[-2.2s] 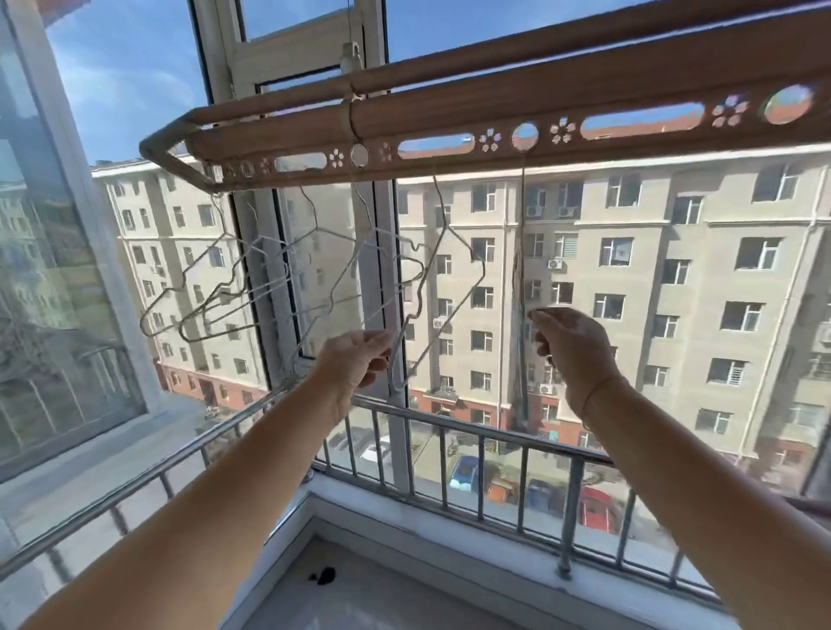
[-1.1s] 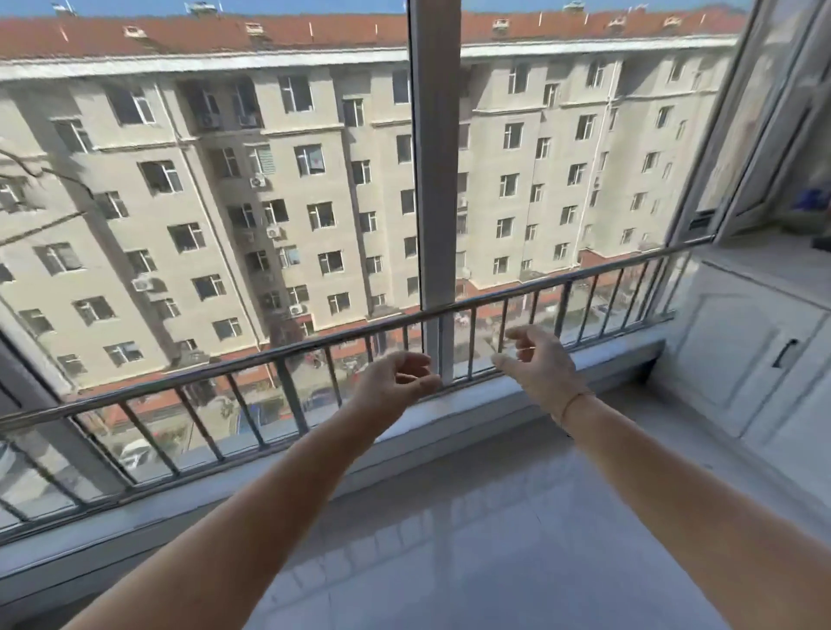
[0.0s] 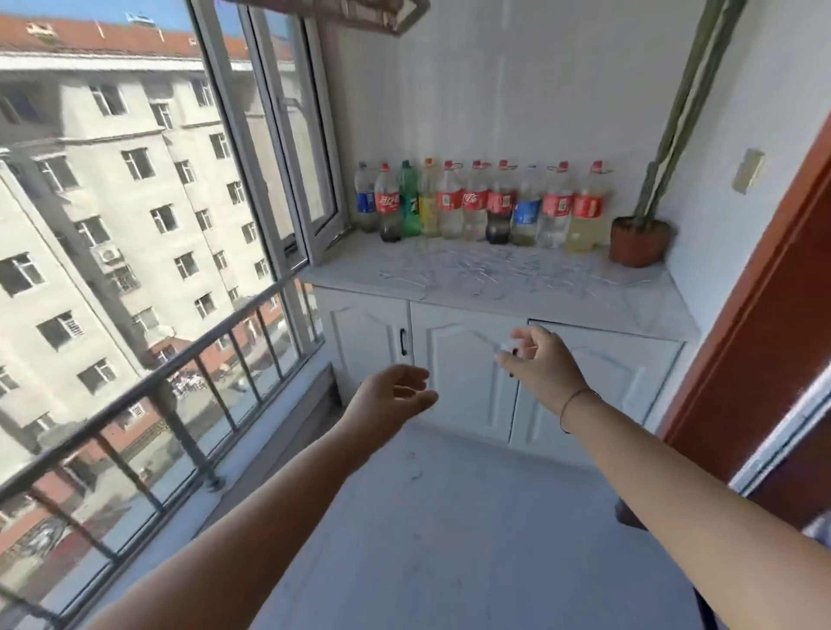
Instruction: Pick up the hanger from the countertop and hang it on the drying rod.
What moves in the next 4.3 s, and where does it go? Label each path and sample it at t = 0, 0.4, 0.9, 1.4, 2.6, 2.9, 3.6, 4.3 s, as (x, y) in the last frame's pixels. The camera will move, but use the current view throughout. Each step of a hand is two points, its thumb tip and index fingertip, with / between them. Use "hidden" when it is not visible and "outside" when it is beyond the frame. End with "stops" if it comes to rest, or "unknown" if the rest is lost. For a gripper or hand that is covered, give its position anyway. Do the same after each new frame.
pink wire hanger: hidden (420, 277) (420, 277) (420, 277) (420, 277) (430, 279) (430, 278) (427, 254)
pink wire hanger: hidden hidden (490, 266) (490, 266) (491, 265) (485, 262) (491, 261) (480, 246)
left hand: (435, 392)/(431, 375) (489, 301)/(487, 291) (532, 251)/(529, 247) (516, 244)/(514, 242) (455, 266)/(453, 268) (440, 278)/(440, 279) (443, 275)/(446, 273) (437, 225)/(433, 224)
right hand: (497, 353)/(507, 335) (559, 292)/(568, 284) (588, 249)/(593, 247) (561, 246)/(564, 248) (483, 262)/(481, 265) (485, 244)/(484, 247) (488, 241)/(486, 241) (471, 216)/(468, 215)

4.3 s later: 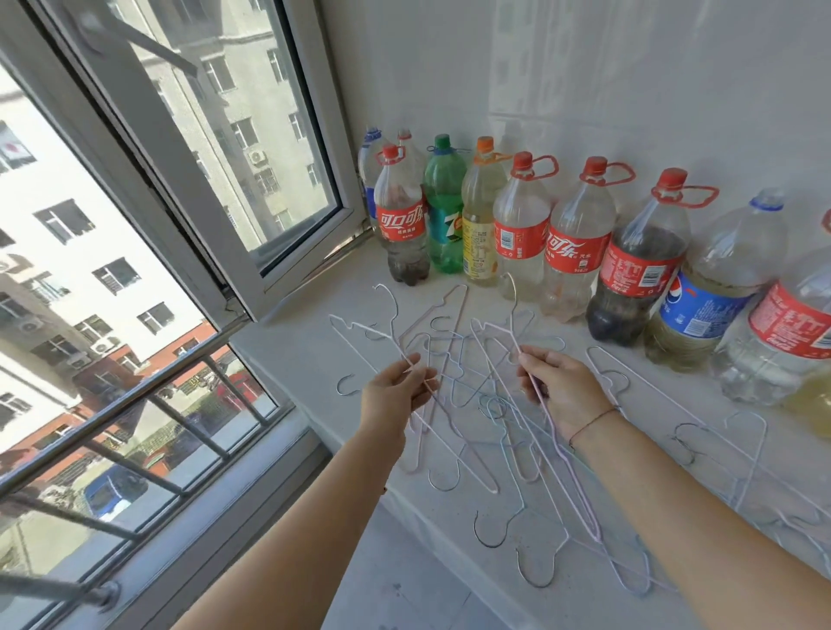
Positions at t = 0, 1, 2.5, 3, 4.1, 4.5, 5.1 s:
pink wire hanger: (413, 394) outside hidden hidden hidden hidden hidden
pink wire hanger: (535, 416) outside hidden hidden hidden hidden hidden
right hand: (521, 357)/(514, 350) outside unknown

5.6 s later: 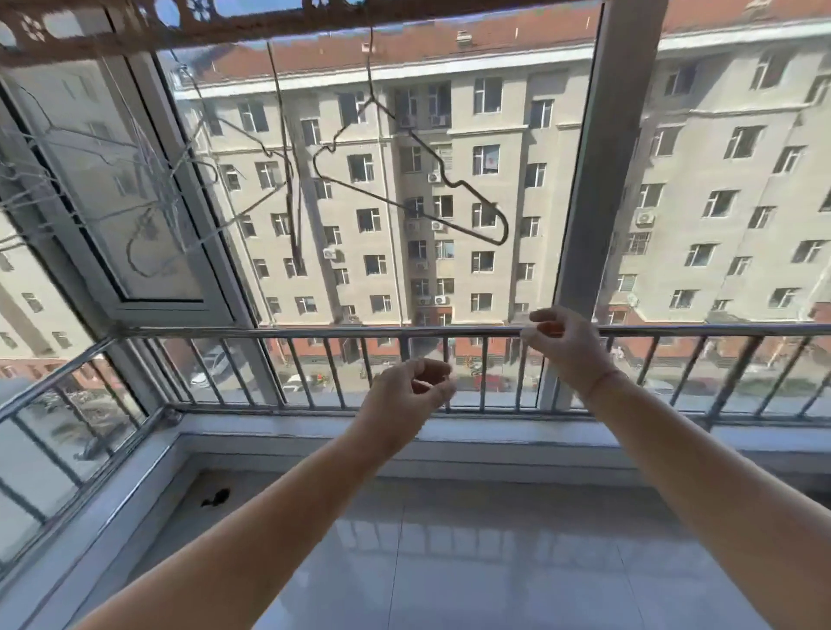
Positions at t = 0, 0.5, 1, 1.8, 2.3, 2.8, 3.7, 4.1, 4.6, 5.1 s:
left hand: (453, 380)/(452, 369) outside/(817, 426) outside outside outside outside outside outside outside outside
right hand: (522, 329)/(526, 316) outside outside outside outside outside outside outside outside outside

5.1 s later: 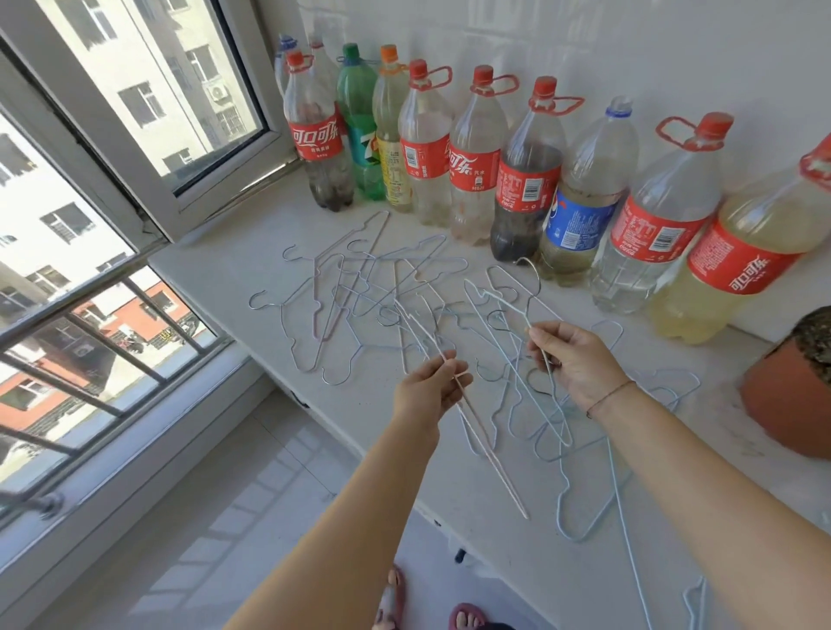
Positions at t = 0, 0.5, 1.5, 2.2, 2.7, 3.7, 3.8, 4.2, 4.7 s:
pale pink wire hanger: (457, 396) (321, 455) hidden hidden hidden hidden hidden hidden hidden
light blue wire hanger: (522, 353) (397, 400) hidden hidden hidden hidden hidden hidden hidden
left hand: (453, 365)/(457, 355) (294, 417)/(304, 399) unknown
right hand: (529, 332)/(529, 333) (385, 364)/(384, 365) unknown

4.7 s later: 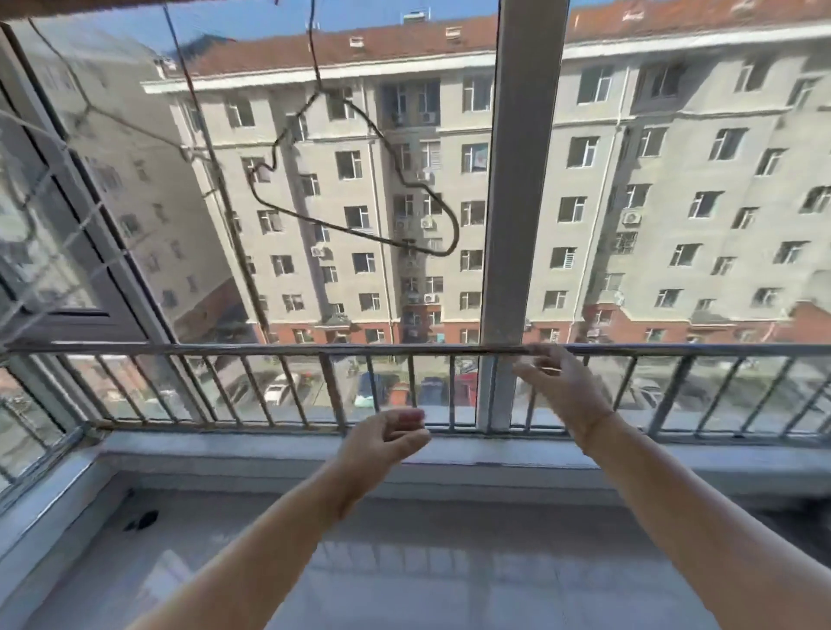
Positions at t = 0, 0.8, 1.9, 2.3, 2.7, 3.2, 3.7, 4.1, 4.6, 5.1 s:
left hand: (429, 429)/(430, 411) outside outside outside outside outside unknown
right hand: (514, 362)/(518, 346) outside unknown

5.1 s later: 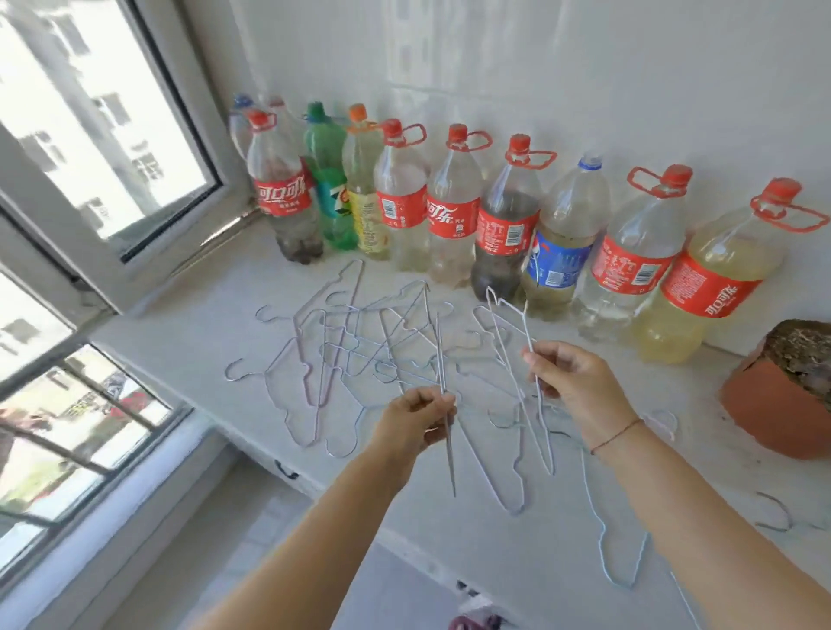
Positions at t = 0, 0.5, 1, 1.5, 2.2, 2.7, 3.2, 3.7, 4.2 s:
white wire hanger: (522, 370) (206, 530) hidden hidden hidden hidden hidden hidden hidden
pale lavender wire hanger: (439, 383) outside hidden hidden hidden hidden hidden hidden hidden
left hand: (451, 400)/(446, 406) outside unknown
right hand: (524, 355)/(522, 356) (205, 502)/(202, 514) unknown

